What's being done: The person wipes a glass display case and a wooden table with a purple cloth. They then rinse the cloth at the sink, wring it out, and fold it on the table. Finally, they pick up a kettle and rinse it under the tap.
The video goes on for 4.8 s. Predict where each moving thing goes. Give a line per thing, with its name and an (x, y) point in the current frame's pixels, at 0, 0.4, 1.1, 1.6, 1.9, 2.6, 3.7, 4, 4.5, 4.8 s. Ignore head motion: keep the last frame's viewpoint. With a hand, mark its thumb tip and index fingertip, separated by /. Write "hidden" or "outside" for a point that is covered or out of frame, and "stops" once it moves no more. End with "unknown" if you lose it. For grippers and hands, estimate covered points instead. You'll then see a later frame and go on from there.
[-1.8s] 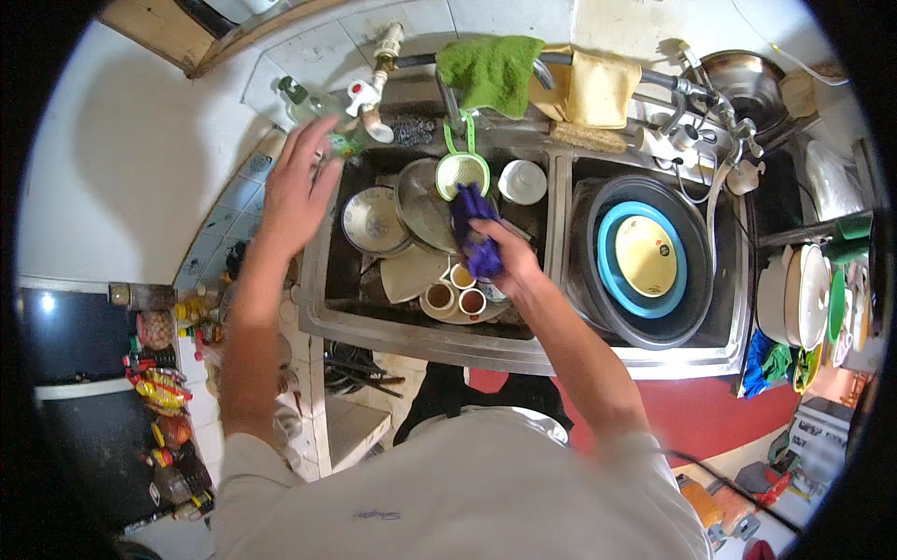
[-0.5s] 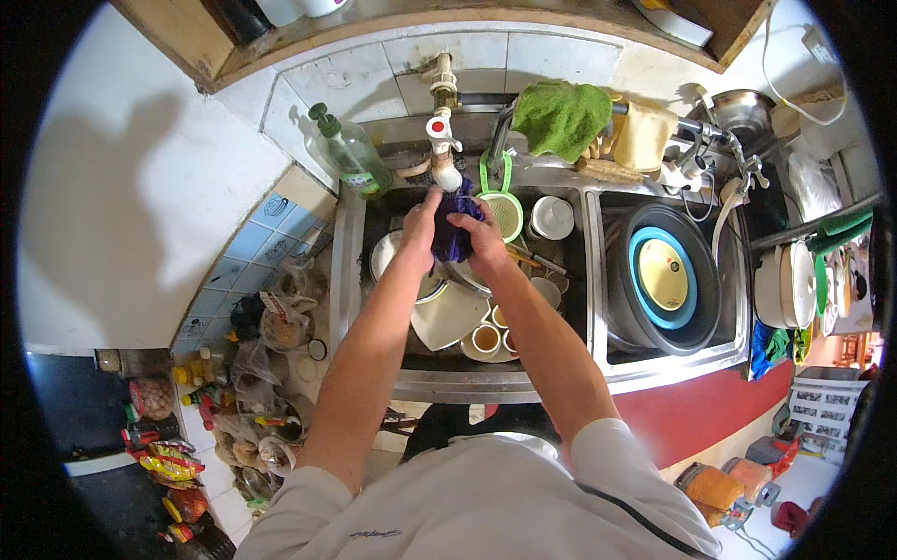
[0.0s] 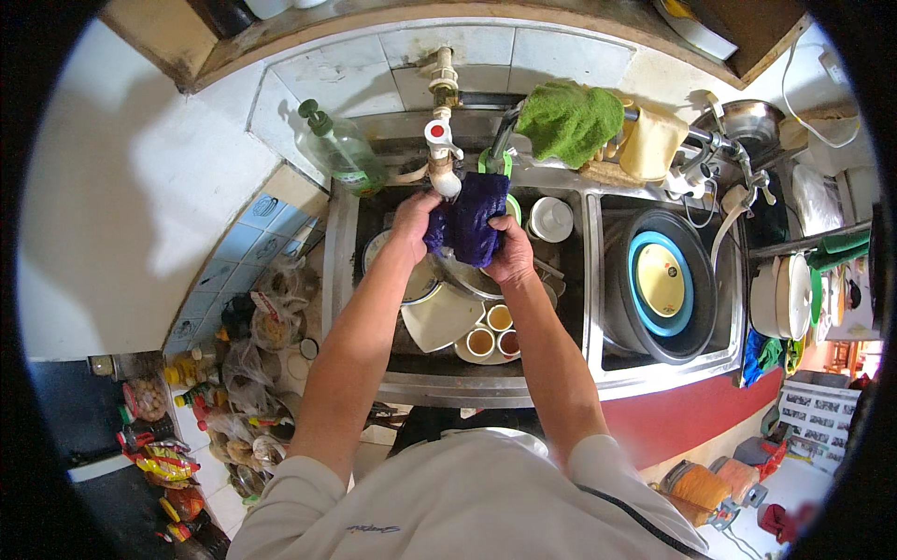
purple cloth: (472, 220) (437, 227) (414, 256) (417, 256) (420, 254) (441, 208) (449, 217) (434, 231) (441, 227) (440, 226)
left hand: (437, 189)/(447, 190) (408, 180)/(425, 174) (395, 216)/(424, 214) (363, 209)/(390, 197) (349, 209)/(360, 200) (394, 226)/(373, 203) (399, 210)/(408, 180) (388, 237)/(406, 212) (429, 209)/(424, 211) (420, 215)/(418, 211)
right hand: (492, 221)/(477, 203) (466, 218)/(462, 210) (455, 217)/(457, 197) (488, 243)/(448, 255) (484, 267)/(467, 240) (484, 180)/(475, 166) (490, 195)/(472, 188) (476, 192)/(449, 191) (446, 217)/(453, 190) (468, 210)/(471, 187)

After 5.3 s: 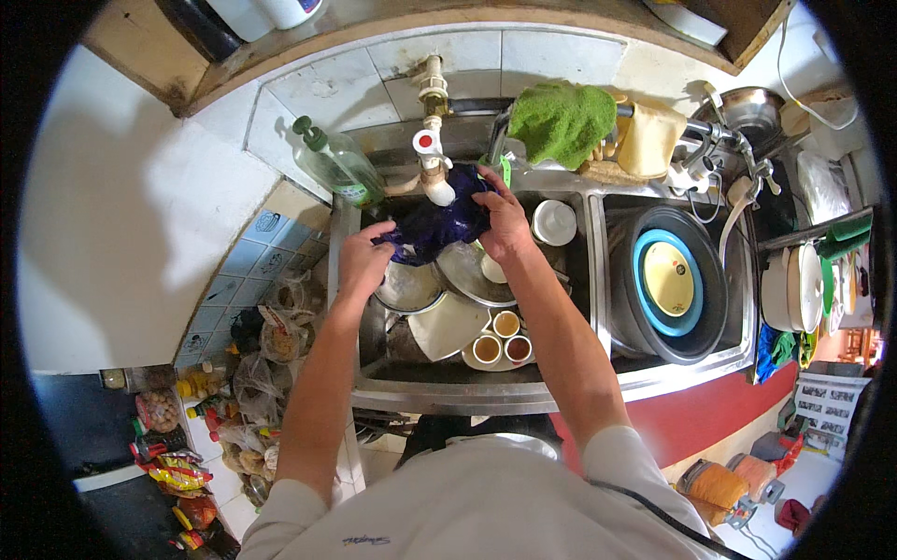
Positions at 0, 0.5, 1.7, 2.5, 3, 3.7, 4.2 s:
purple cloth: (437, 224) (464, 205) (433, 226) (451, 218) (474, 223) (458, 226) (438, 243)
left hand: (389, 244)/(389, 225) (416, 240)/(405, 199) (434, 238)/(418, 210) (429, 216)/(427, 198) (441, 231)/(436, 208) (436, 220)/(430, 208) (430, 202)/(433, 204)
right hand: (476, 194)/(476, 169) (479, 181)/(474, 168) (448, 213)/(451, 190) (473, 227)/(474, 201) (471, 196)/(473, 193) (479, 219)/(478, 201) (456, 216)/(440, 216)

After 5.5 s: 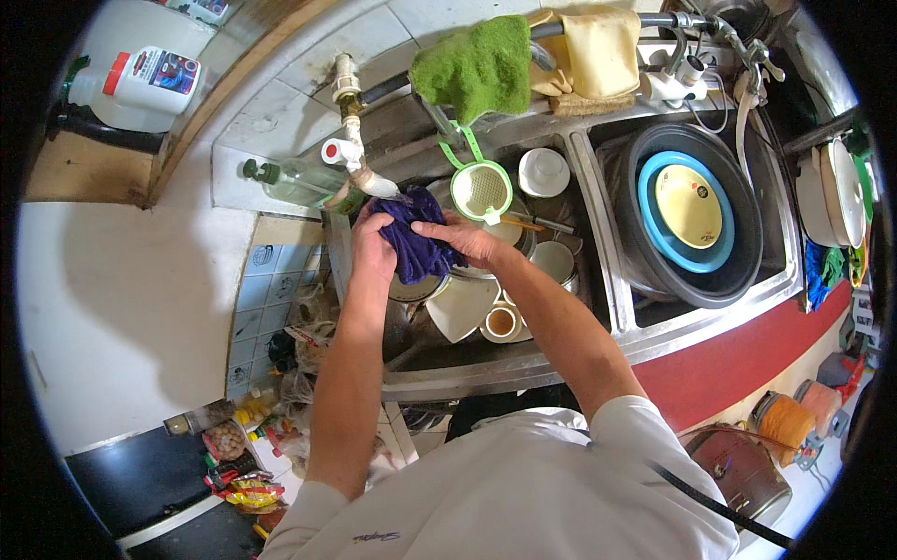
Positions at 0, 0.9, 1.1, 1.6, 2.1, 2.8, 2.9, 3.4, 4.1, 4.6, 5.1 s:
purple cloth: (415, 238) (421, 222) (419, 217) (416, 224) (415, 221) (424, 221) (428, 213) (430, 224) (416, 232) (420, 222) (410, 225)
left hand: (389, 218)/(389, 193) (397, 226)/(406, 214) (399, 220)/(402, 200) (402, 222)/(405, 210) (391, 231)/(404, 208) (419, 213)/(417, 206) (433, 226)/(398, 200) (387, 213)/(393, 205) (414, 189)/(405, 181) (406, 161)/(394, 162) (369, 179)/(404, 153)
right hand: (417, 227)/(412, 224) (439, 223)/(430, 212) (443, 234)/(432, 211) (428, 232)/(426, 224) (439, 209)/(440, 210) (431, 197)/(427, 190) (425, 199)/(420, 193) (426, 223)/(408, 221) (398, 243)/(397, 222) (407, 228)/(426, 190) (418, 223)/(401, 234)

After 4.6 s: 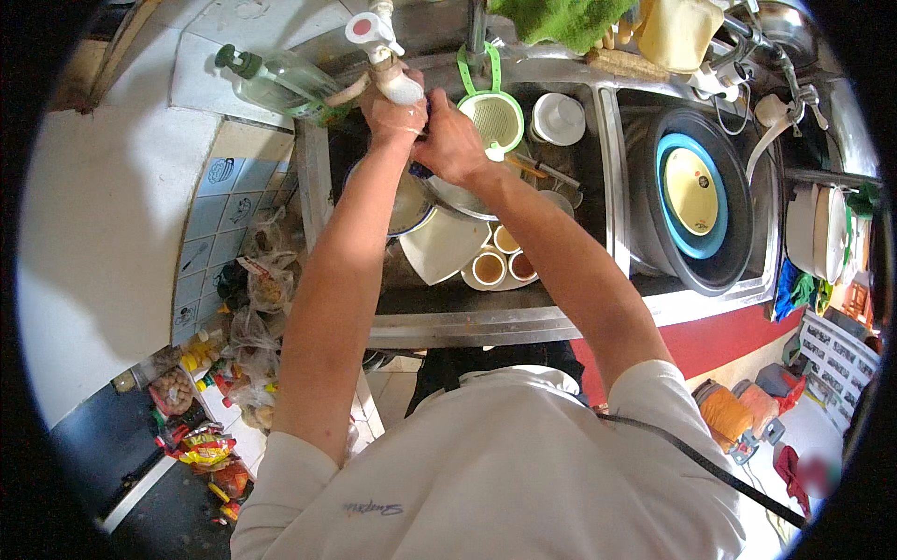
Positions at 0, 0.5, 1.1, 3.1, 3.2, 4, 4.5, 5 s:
purple cloth: (419, 144) (415, 145) (425, 123) (432, 128) (431, 134) (424, 155) (424, 124) (430, 123)
left hand: (416, 72)/(400, 72) (377, 82)/(421, 62) (426, 91)/(410, 80) (439, 92)/(439, 88) (440, 94)/(437, 91) (442, 110)/(431, 95) (387, 89)/(401, 75) (431, 105)/(426, 90)
right hand: (403, 149)/(431, 109) (429, 144)/(399, 154) (401, 153)/(423, 129) (411, 151)/(428, 116) (412, 153)/(434, 118) (400, 167)/(401, 145) (408, 135)/(416, 118) (420, 123)/(429, 108)

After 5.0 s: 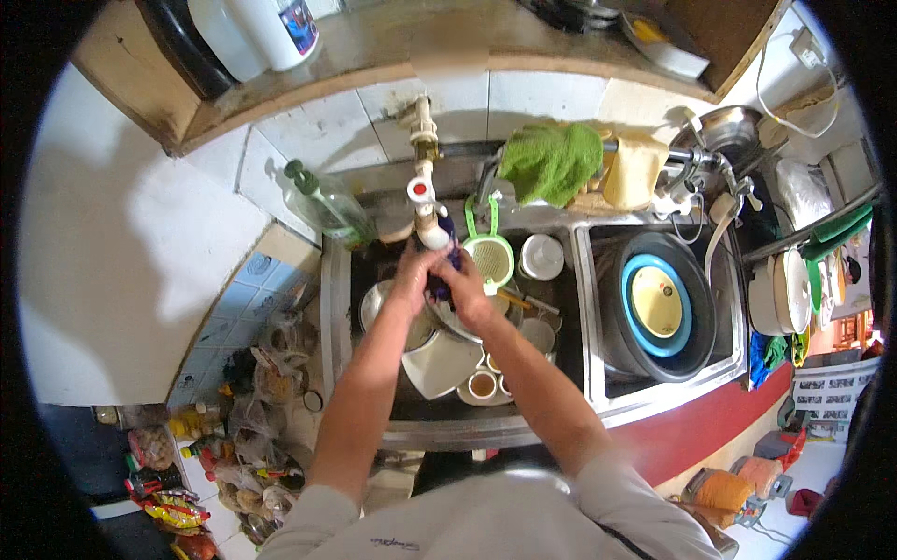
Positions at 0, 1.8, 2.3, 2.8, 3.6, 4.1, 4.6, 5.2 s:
purple cloth: (442, 260) (427, 281) (429, 279) (428, 282) (422, 285) (418, 291) stops
left hand: (444, 246)/(439, 232) (441, 281)/(436, 259) (437, 274)/(427, 256) (434, 282)/(425, 260) (436, 284)/(431, 262) (432, 286)/(424, 264) stops

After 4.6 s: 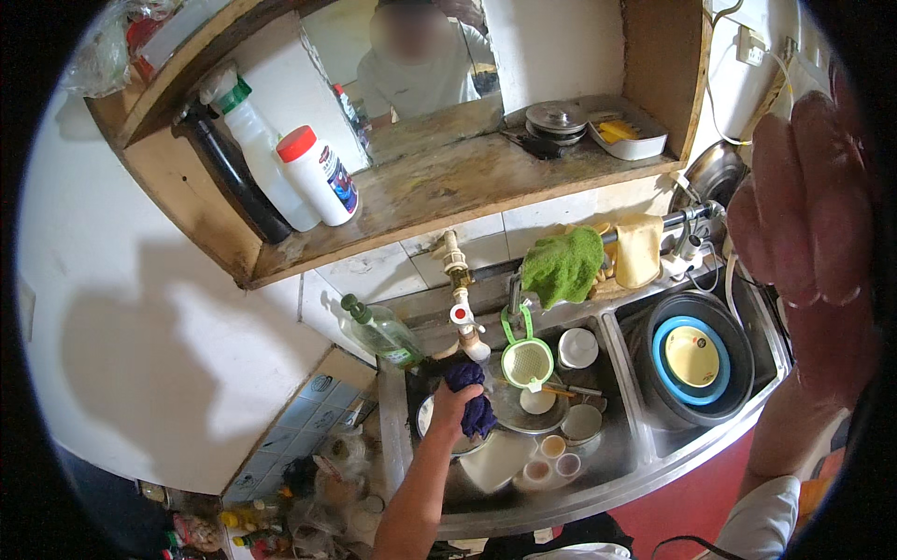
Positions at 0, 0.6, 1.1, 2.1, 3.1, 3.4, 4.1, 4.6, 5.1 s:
purple cloth: (471, 395) (467, 397) (462, 393) (464, 393) (497, 375) (477, 380) (478, 380) (484, 387) (487, 361)
left hand: (479, 387)/(470, 369) (477, 388)/(469, 372) (473, 387)/(466, 371) (477, 385)/(470, 370) (472, 359)/(473, 351) (464, 348)/(473, 336) (465, 346)/(461, 336) (469, 351)/(480, 351) (491, 340)/(487, 339)
right hand: (779, 180)/(794, 110) (766, 138)/(770, 73) (779, 153)/(783, 88) (763, 209)/(766, 146) (492, 381)/(484, 373) (479, 373)/(461, 382) (471, 389)/(467, 378) (490, 379)/(466, 382) (472, 392)/(487, 385)

